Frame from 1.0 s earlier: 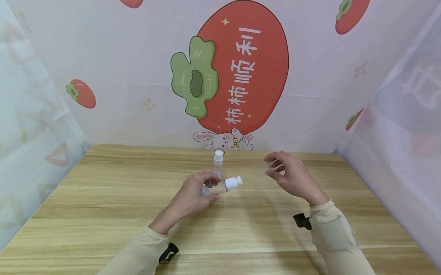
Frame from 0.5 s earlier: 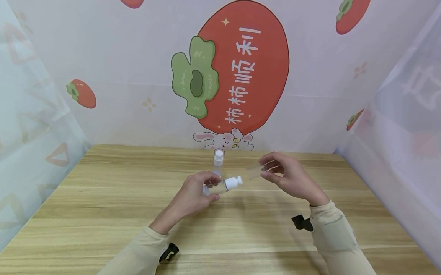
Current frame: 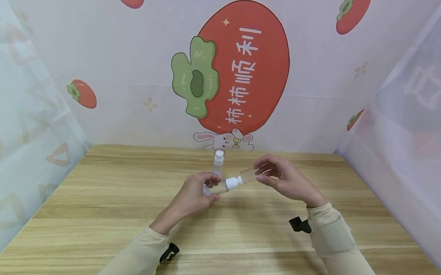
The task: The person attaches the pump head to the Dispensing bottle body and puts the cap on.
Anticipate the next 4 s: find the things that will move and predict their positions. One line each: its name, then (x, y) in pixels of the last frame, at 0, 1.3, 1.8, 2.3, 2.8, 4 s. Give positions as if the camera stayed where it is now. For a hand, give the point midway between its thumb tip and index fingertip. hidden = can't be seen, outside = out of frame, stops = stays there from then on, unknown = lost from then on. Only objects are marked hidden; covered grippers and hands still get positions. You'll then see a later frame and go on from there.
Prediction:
clear bottle with white pump head: (222, 186) (223, 186) (221, 186) (220, 185) (220, 182) (195, 176)
clear plastic cap: (249, 176) (237, 182) (234, 183) (233, 181) (230, 176) (196, 168)
left hand: (217, 191) (220, 191) (218, 190) (218, 190) (215, 187) (194, 179)
right hand: (252, 175) (238, 182) (235, 182) (234, 181) (238, 173) (238, 179)

